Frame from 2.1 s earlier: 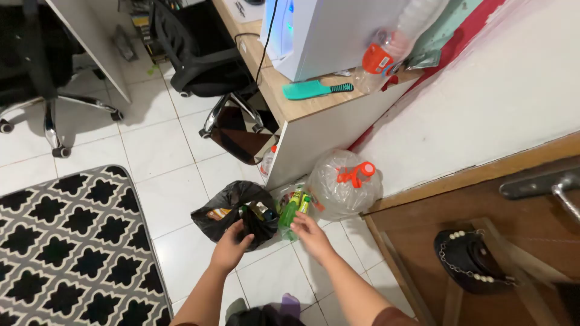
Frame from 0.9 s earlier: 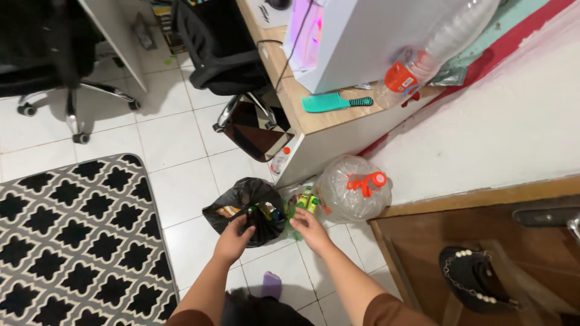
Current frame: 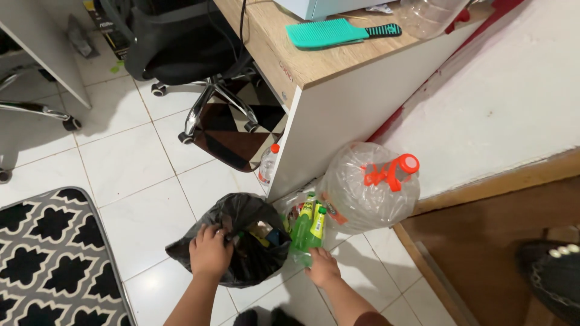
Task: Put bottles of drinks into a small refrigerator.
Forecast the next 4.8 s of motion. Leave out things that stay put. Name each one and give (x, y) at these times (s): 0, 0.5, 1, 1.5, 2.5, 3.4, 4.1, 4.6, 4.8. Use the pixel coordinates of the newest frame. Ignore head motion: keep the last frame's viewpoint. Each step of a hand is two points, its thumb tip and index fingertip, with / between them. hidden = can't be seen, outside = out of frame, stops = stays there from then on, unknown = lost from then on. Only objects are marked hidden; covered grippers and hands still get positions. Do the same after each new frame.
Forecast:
black plastic bag: (237, 240) (246, 241) (253, 240) (253, 238) (253, 235) outside hidden hidden hidden
clear plastic bag of green drink bottles: (304, 228) (304, 228) (314, 228) (312, 230) (320, 243) (493, 258) hidden hidden hidden
left hand: (233, 241)/(226, 230) (241, 247)/(233, 236) (240, 246)/(231, 236) (239, 247)/(231, 235) (243, 253)/(234, 245) (153, 297)/(142, 298) outside outside outside
right hand: (305, 271)/(311, 247) (312, 259)/(311, 253) (319, 233)/(313, 211) (315, 230)/(307, 207) (323, 241)/(313, 228) (364, 214)/(364, 196) (344, 116)/(362, 60) (135, 93)/(135, 24) outside

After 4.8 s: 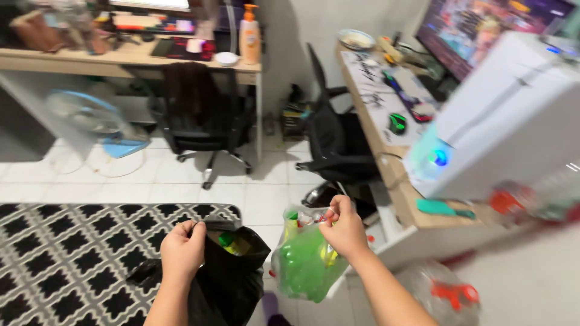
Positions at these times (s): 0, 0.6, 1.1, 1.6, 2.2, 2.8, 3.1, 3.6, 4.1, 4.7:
black plastic bag: (222, 274) (133, 271) (61, 285) outside outside outside outside outside outside outside
clear plastic bag of green drink bottles: (306, 255) (213, 217) (125, 212) (45, 193) outside outside outside outside outside outside
left hand: (202, 224)/(201, 235) (77, 239)/(82, 246) outside/(11, 270) outside outside outside outside outside outside outside
right hand: (326, 221)/(334, 205) (221, 193)/(224, 173) (133, 179)/(136, 157) (40, 159)/(36, 141) outside outside outside outside outside outside

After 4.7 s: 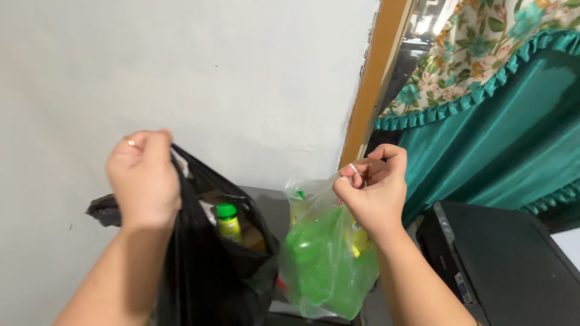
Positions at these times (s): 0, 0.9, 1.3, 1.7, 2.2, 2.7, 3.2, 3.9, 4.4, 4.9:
black plastic bag: (217, 254) (231, 216) (212, 223) (209, 220) (215, 212) (231, 210) (236, 206) (241, 211) (238, 212) (235, 218)
clear plastic bag of green drink bottles: (328, 254) (298, 244) (282, 241) (285, 238) (292, 234) (306, 231) (312, 230) (317, 237) (314, 237) (311, 234)
left hand: (164, 130)/(165, 153) (209, 104)/(206, 123) (212, 133)/(208, 149) (230, 157)/(223, 157) (247, 199)/(231, 158) (270, 218)/(268, 180) (224, 206)/(197, 176) (247, 207)/(218, 182) (206, 203)/(200, 195) (182, 206)/(201, 206)
right hand: (341, 176)/(372, 157) (320, 205)/(336, 188) (299, 201)/(307, 183) (307, 204)/(310, 193) (307, 207)/(310, 199) (302, 217)/(310, 203) (293, 226)/(311, 206) (292, 241)/(316, 217) (294, 237)/(313, 209) (293, 232)/(311, 210)

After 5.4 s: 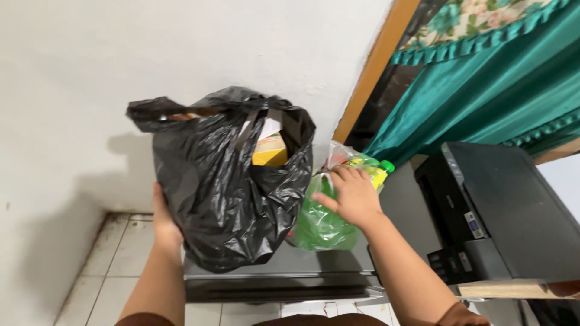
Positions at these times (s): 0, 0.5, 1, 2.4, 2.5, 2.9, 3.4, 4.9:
black plastic bag: (231, 179) (242, 182) (260, 182) (231, 189) (231, 189) (231, 189) (231, 189) (236, 169)
clear plastic bag of green drink bottles: (335, 201) (324, 209) (321, 222) (381, 220) (387, 219) (393, 213) (394, 219) (393, 214)
left hand: (156, 184)/(178, 176) (161, 192)/(174, 189) (170, 202)/(180, 200) (352, 260)/(358, 219) (350, 261)/(348, 224) (349, 271)/(366, 248) (352, 270)/(350, 254) (268, 243)/(200, 221)
right hand: (315, 197)/(330, 174) (322, 190)/(329, 180) (329, 193)/(331, 181) (359, 196)/(362, 180) (376, 191)/(383, 177) (388, 166)/(372, 161) (389, 185)/(387, 177) (293, 152)/(306, 135)

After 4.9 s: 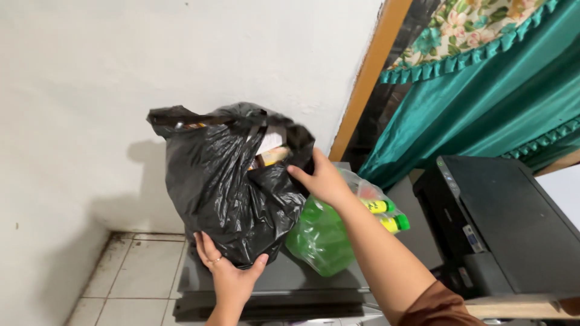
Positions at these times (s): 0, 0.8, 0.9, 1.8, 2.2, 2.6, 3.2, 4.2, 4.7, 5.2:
black plastic bag: (236, 186) (270, 162) (268, 160) (262, 160) stops
clear plastic bag of green drink bottles: (337, 225) (337, 225) (337, 225) (381, 244) (380, 239) (341, 248) (316, 239) (323, 237) stops
gray mini refrigerator door: (276, 306) (276, 306) (276, 306) (276, 306) (276, 306) (276, 306) (276, 306) (276, 306) (276, 306) outside
left hand: (265, 257)/(201, 233) (256, 217)/(227, 180) (258, 212)/(228, 174) (345, 269)/(318, 231) (352, 270)/(317, 226) (302, 252)/(283, 225) (269, 233)/(261, 221) outside outside outside/(230, 311)
right hand: (290, 170)/(304, 154) (329, 168)/(337, 164) (329, 168)/(338, 163) (422, 201)/(406, 196) (407, 208)/(396, 201) (374, 234)/(375, 226) (369, 232)/(366, 228) (391, 306)/(388, 292) outside outside/(266, 314)

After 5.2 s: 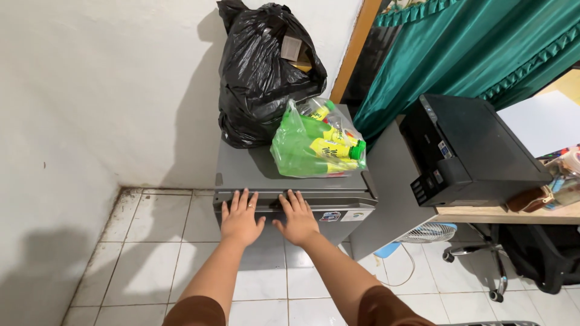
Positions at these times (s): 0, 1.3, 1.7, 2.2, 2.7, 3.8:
gray mini refrigerator door: (292, 216) (308, 223) (313, 243) (323, 255) (353, 272) (411, 284)
left hand: (263, 218)/(255, 191) (276, 230)/(268, 207) (290, 267)/(281, 242) (288, 298)/(289, 270) outside outside
right hand: (274, 221)/(282, 194) (296, 230)/(293, 203) (303, 261)/(303, 231) (310, 304)/(307, 268) outside/(337, 318) outside/(484, 325)

